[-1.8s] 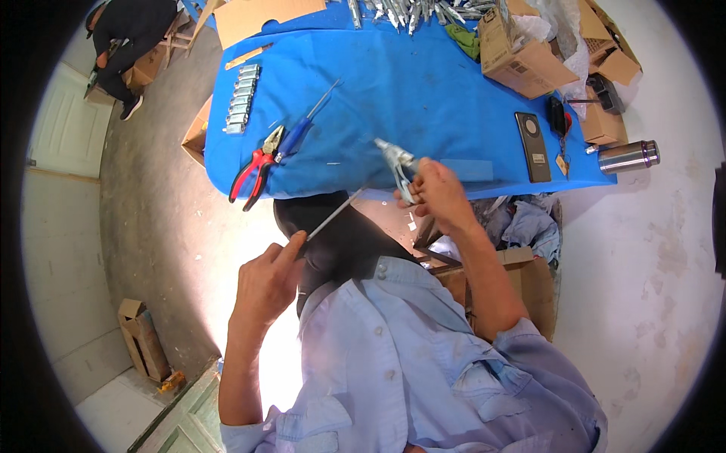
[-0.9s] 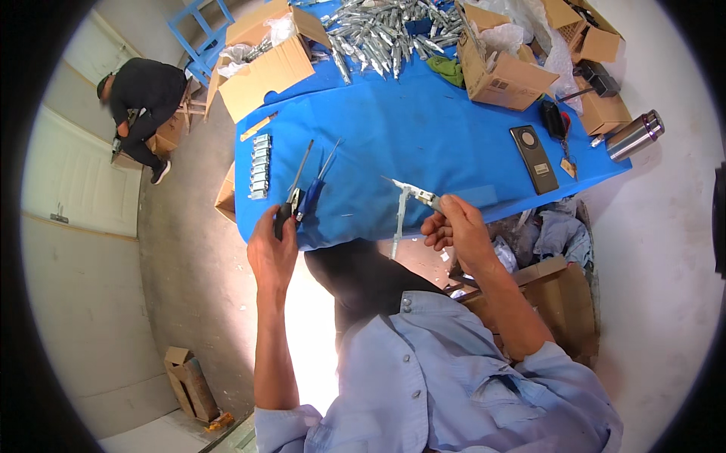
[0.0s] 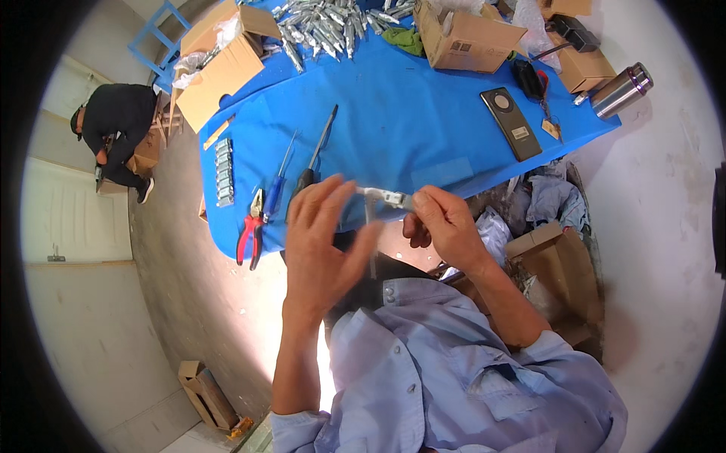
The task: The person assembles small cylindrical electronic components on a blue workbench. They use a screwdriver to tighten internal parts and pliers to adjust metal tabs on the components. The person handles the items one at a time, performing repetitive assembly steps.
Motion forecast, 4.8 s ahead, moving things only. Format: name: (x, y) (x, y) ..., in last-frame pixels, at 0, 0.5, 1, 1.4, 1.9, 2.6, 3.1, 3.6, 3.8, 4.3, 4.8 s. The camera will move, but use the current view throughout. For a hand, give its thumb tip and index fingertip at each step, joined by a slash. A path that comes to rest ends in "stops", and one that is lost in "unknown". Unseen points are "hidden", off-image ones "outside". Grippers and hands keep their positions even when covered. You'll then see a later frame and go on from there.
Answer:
small cylindrical metal motor: (410, 203) (402, 236) (386, 254) (372, 269) (384, 284) (393, 298) (400, 307) (397, 286) (397, 282) (419, 222) (386, 139)
white plastic housing with lever: (386, 197) (378, 241) (363, 266) (357, 275) (370, 290) (373, 315) (373, 308) (359, 303) (348, 302) (341, 274) (326, 258)
left hand: (364, 221)/(348, 185) (364, 256)/(367, 233) (361, 277)/(356, 257) (358, 285)/(351, 270) (372, 299)/(359, 294) (381, 320)/(360, 314) (382, 316)/(353, 321) (363, 306)/(355, 318) (351, 307)/(355, 312) (326, 267)/(355, 276) (313, 252)/(345, 255)
right hand: (416, 196)/(412, 220) (408, 219)/(409, 252) (377, 265)/(379, 260) (369, 283)/(372, 268) (381, 293)/(390, 285) (371, 304)/(415, 325) (376, 276)/(401, 320) (382, 250)/(398, 301) (383, 250)/(389, 295) (395, 232)/(402, 228) (375, 148)/(377, 136)

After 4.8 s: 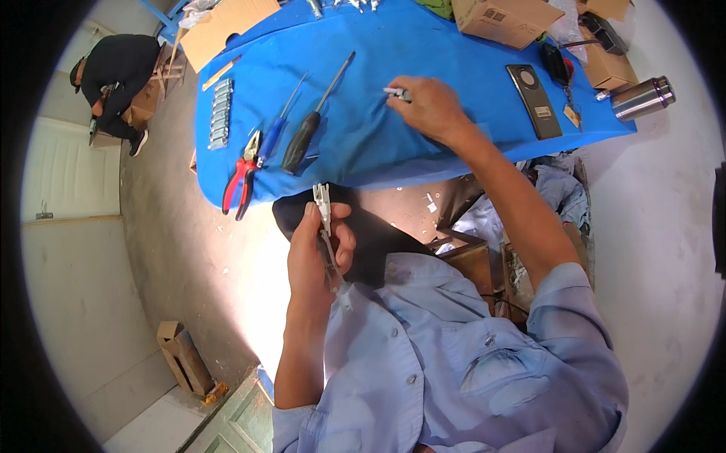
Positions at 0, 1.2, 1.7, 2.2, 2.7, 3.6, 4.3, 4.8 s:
small cylindrical metal motor: (402, 94) (599, 260) (531, 193) (408, 238) (389, 258) (384, 261) stops
left hand: (309, 203)/(345, 211) (510, 233)/(499, 209) (415, 231)/(413, 226) (383, 254)/(376, 232) (363, 264)/(363, 253) (357, 267)/(355, 254) (356, 269)/(351, 252) (349, 263)/(346, 248)
right hand: (390, 102)/(392, 90) (592, 260)/(590, 266) (526, 209)/(514, 189) (409, 254)/(394, 224) (394, 273)/(378, 249) (388, 252)/(373, 259) (390, 238)/(371, 258) (388, 238)/(370, 260)

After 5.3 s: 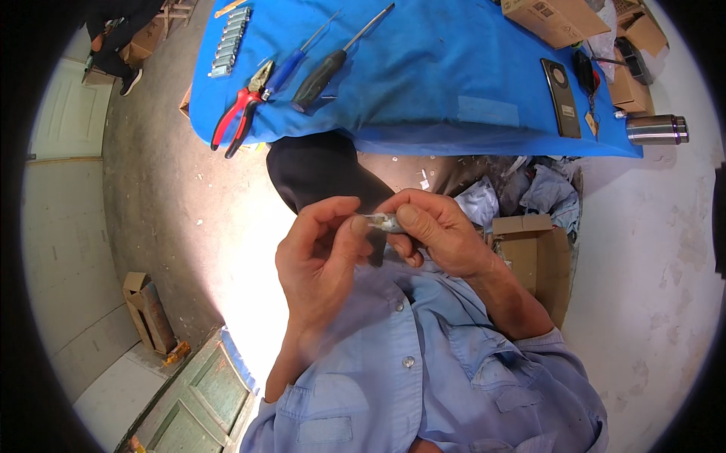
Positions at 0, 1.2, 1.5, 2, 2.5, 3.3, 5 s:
red and black pliers: (246, 100) (246, 100) (246, 100) (246, 100) (246, 100) (244, 110) (336, 240)
small cylindrical metal motor: (390, 223) (386, 217) (395, 215) (398, 207) (402, 179) (402, 116) (340, 170)
left hand: (356, 220)/(351, 203) (358, 222)/(354, 202) (360, 222)/(356, 200) (359, 215)/(361, 211) (343, 194)/(342, 191) (245, 151)/(225, 125) (340, 280)/(343, 241)
right hand: (401, 205)/(378, 221) (393, 212)/(375, 213) (391, 222)/(376, 210) (390, 220)/(377, 202) (392, 188)/(382, 177) (411, 113)/(391, 114) (348, 167)/(332, 161)

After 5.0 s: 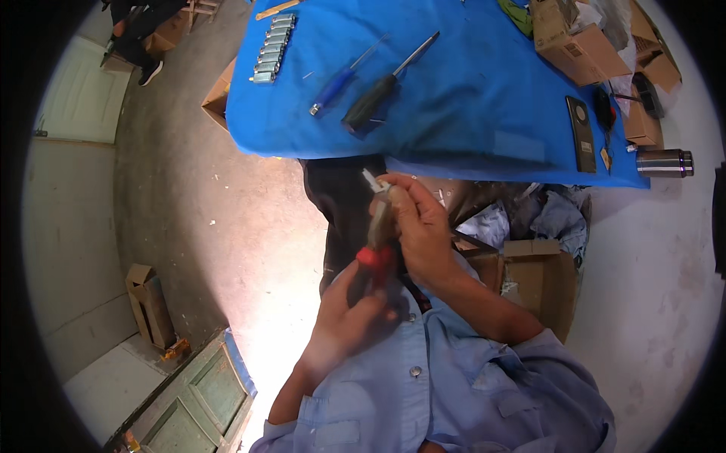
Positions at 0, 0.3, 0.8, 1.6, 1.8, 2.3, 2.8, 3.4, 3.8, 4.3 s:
red and black pliers: (374, 258) (316, 254) (371, 250) (354, 241) (353, 241) (359, 241) (357, 251) (344, 251) (352, 250) (354, 252)
small cylindrical metal motor: (385, 193) (398, 176) (416, 168) (391, 197) (386, 202) (390, 201) (388, 204) (396, 209) (392, 212) (392, 215)
left hand: (376, 295)/(378, 259) (333, 291)/(330, 245) (376, 284)/(373, 242) (355, 273)/(347, 228) (354, 274)/(345, 229) (354, 275)/(348, 230) (354, 277)/(349, 238) (344, 282)/(337, 245) (353, 278)/(339, 243) (346, 282)/(338, 244)
right hand: (393, 190)/(376, 183) (412, 164)/(389, 160) (431, 162)/(402, 150) (393, 206)/(387, 177) (392, 210)/(384, 182) (393, 212)/(387, 187) (392, 213)/(385, 187) (392, 222)/(387, 191) (386, 223)/(382, 195) (384, 221)/(380, 205)

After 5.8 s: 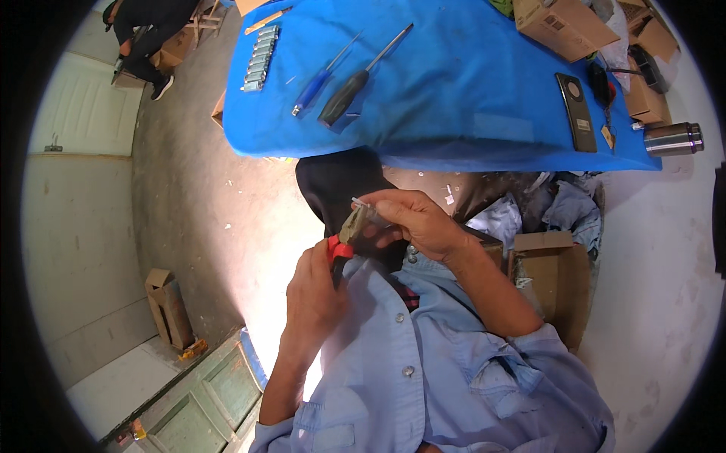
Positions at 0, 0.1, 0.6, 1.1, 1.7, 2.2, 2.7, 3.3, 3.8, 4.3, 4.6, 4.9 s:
red and black pliers: (339, 248) (335, 250) (336, 260) (355, 269) (304, 250) (288, 243) (295, 241) (321, 245) (321, 250) (323, 253) (328, 253) (334, 254)
small cylindrical metal motor: (375, 214) (372, 215) (363, 215) (367, 213) (387, 190) (383, 189) (373, 195) (364, 204) (364, 208) (365, 214) (368, 213) (371, 214)
left hand: (334, 278)/(328, 239) (334, 277)/(326, 242) (341, 284)/(341, 267) (358, 291)/(373, 276) (323, 274)/(322, 245) (297, 258)/(299, 242) (301, 264)/(287, 233) (320, 268)/(305, 229) (315, 272)/(304, 239) (320, 274)/(315, 246) (325, 272)/(319, 248) (334, 276)/(327, 252)
right hand: (377, 208)/(358, 204) (377, 210)/(355, 206) (367, 219)/(354, 208) (370, 212)/(358, 204) (398, 186)/(378, 174) (385, 197)/(371, 171) (383, 196)/(361, 187) (360, 213)/(354, 184) (363, 215)/(354, 192) (362, 228)/(347, 193) (366, 223)/(350, 190) (375, 223)/(354, 192)

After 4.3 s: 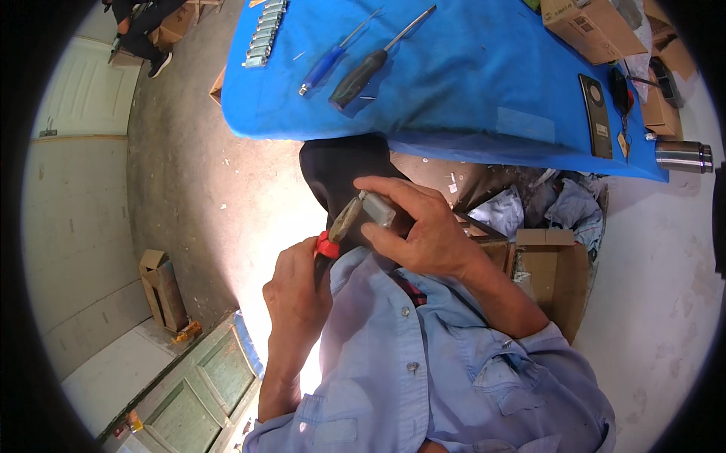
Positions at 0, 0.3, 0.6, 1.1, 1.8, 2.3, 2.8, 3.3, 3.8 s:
red and black pliers: (328, 246) (334, 246) (340, 247) (346, 256) (288, 244) (332, 253) (337, 239) (341, 244) (328, 247)
small cylindrical metal motor: (378, 208) (381, 207) (384, 207) (386, 214) (413, 189) (411, 200) stops
left hand: (323, 268)/(320, 238) (329, 266)/(324, 241) (339, 270)/(332, 245) (344, 277)/(336, 253) (290, 255)/(287, 238) (328, 268)/(324, 237) (321, 255)/(322, 216) (321, 260)/(325, 224) (338, 262)/(338, 250)
right hand: (373, 223)/(359, 184) (378, 217)/(363, 181) (387, 217)/(367, 183) (387, 221)/(366, 192) (409, 206)/(399, 194) (418, 195)/(397, 204) (413, 191)/(395, 207) (407, 198)/(393, 217) (410, 215)/(391, 186)

